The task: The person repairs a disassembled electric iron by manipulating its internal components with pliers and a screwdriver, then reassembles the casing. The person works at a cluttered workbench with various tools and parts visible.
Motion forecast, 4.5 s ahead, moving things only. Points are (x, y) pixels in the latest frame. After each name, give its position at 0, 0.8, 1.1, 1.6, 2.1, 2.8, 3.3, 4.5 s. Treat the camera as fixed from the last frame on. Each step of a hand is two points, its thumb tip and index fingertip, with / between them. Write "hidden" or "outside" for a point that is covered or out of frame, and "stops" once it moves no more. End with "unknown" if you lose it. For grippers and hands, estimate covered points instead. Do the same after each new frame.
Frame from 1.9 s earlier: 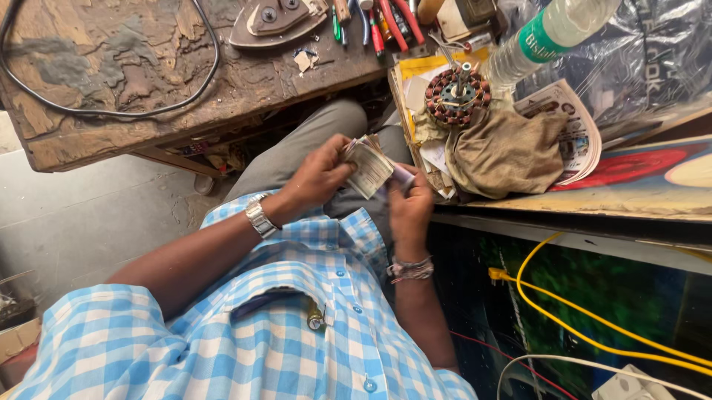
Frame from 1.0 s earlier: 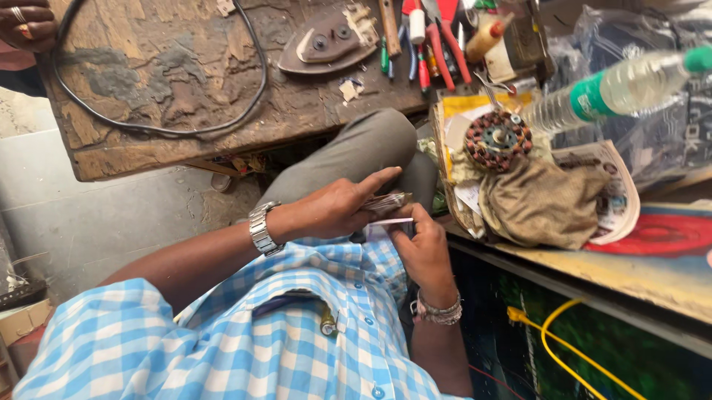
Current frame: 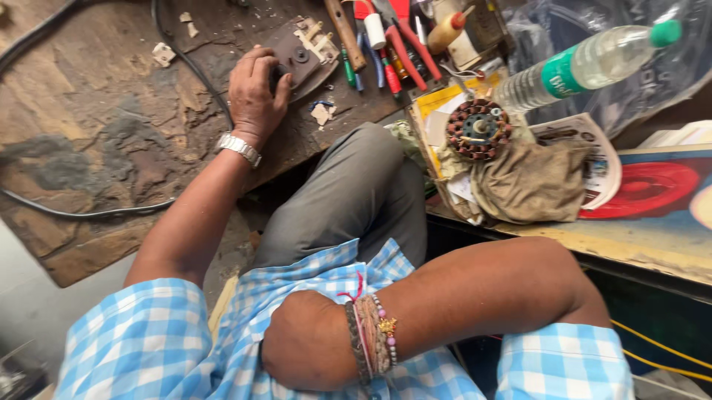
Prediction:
right hand: (298, 368)/(305, 361) (295, 326)/(285, 310) (328, 47)/(330, 37) (338, 70)/(336, 64) (329, 71)/(328, 68) (330, 72)/(329, 71) (329, 73)/(328, 71) (353, 58)/(353, 51)

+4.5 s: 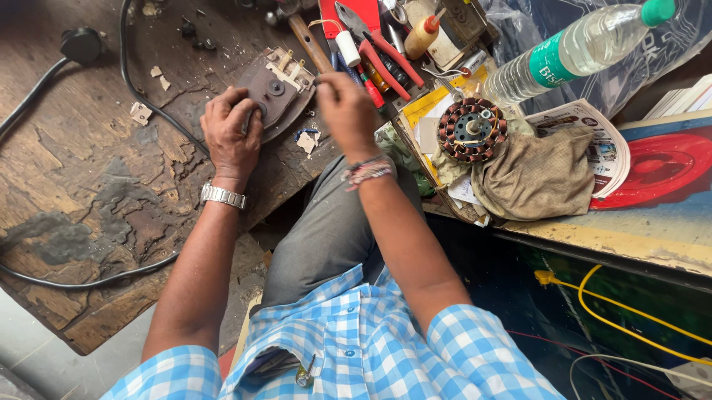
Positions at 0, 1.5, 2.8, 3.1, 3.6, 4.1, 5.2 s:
blue-handled needle-nose pliers: (339, 61) (341, 77) (365, 78) (424, 53) (319, 112) (296, 111) (289, 98)
left hand: (258, 113)/(254, 105) (279, 127)/(256, 109) (277, 129)/(236, 94) (278, 130)/(237, 94) (278, 129)/(230, 91) stops
right hand: (325, 84)/(324, 76) (348, 114)/(362, 103) (387, 89)/(382, 92) (434, 116)/(430, 108) (366, 122)/(347, 113) (332, 121)/(335, 120) (328, 86)/(318, 75)

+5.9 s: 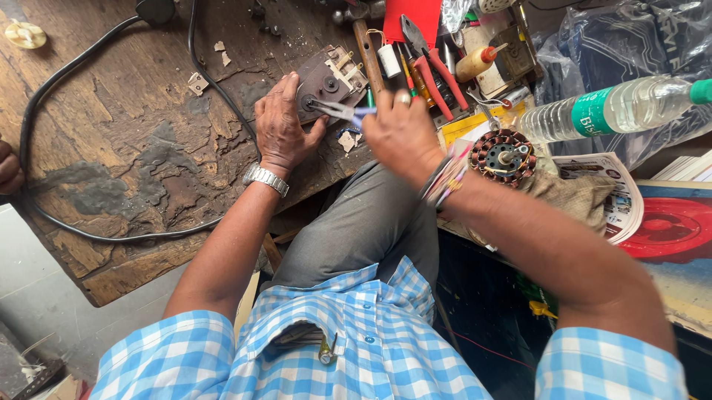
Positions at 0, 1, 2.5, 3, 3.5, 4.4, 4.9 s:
blue-handled needle-nose pliers: (349, 112) (372, 81) (365, 74) (371, 71) (362, 69) (358, 66) (357, 65)
right hand: (373, 124)/(385, 128) (409, 85)/(408, 86) (398, 70)/(404, 64) (401, 72)/(406, 51) (395, 67)/(398, 51) (390, 52)/(381, 27) (389, 52)/(383, 36)

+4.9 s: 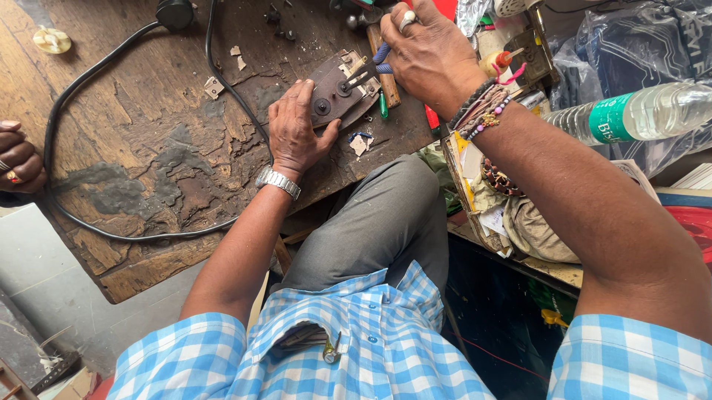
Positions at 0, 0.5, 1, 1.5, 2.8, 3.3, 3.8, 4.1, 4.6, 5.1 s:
blue-handled needle-nose pliers: (373, 69) (362, 83) (369, 102) (376, 121) (381, 109) (367, 105) (345, 122) (362, 124) (362, 105) (356, 95)
right hand: (405, 56)/(399, 39) (385, 79)/(399, 73) (369, 105)/(372, 94) (407, 133)/(411, 127) (414, 125)/(419, 118) (402, 111)/(402, 100) (362, 146)/(372, 148) (388, 143)/(397, 132) (399, 107)/(400, 88) (391, 89)/(385, 66)

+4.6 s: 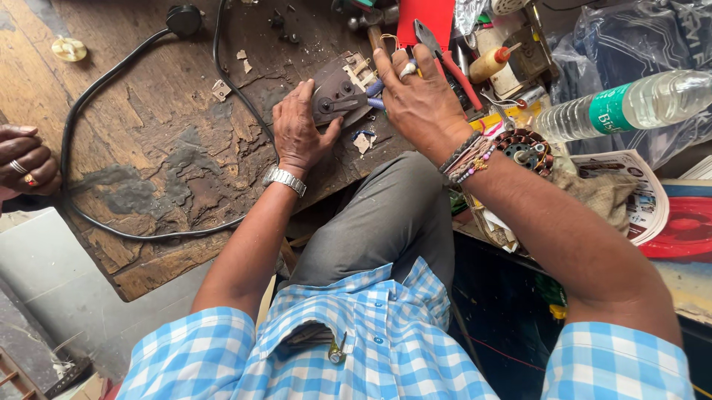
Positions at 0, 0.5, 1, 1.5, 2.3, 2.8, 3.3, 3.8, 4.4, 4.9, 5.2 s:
blue-handled needle-nose pliers: (363, 100) (356, 90) (351, 83) (347, 90) (362, 121) (391, 85) (373, 65) (377, 56) (389, 71) (463, 121) (469, 87)
right hand: (398, 100)/(399, 82) (391, 83)/(384, 62) (386, 69)/(391, 58) (373, 80)/(389, 71) (383, 138)/(389, 138) (426, 89)/(429, 87) (409, 45)/(407, 23) (409, 38)/(417, 28) (418, 68)/(432, 70) (449, 149)/(456, 142) (451, 120)/(470, 115)

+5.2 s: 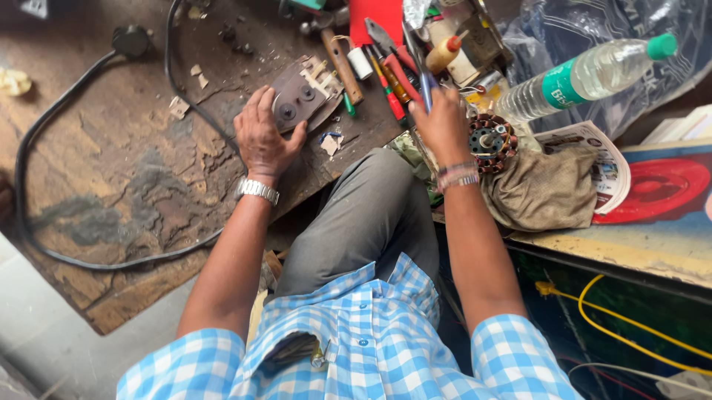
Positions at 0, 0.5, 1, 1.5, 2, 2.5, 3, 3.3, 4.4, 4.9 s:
blue-handled needle-nose pliers: (423, 73) (392, 50) stops
small oil bottle with red nozzle: (442, 54) (442, 54) (442, 54) (442, 54) (442, 54) (442, 54) (442, 54) (442, 54) (441, 58) (370, 98)
right hand: (410, 107)/(428, 100) (294, 102)/(296, 94) (294, 100)/(297, 96) (298, 106)/(300, 90) (286, 106)/(302, 98) (286, 104)/(300, 92) (291, 105)/(297, 91) (292, 102)/(296, 96) (436, 63)/(463, 46) (354, 107)/(381, 81)

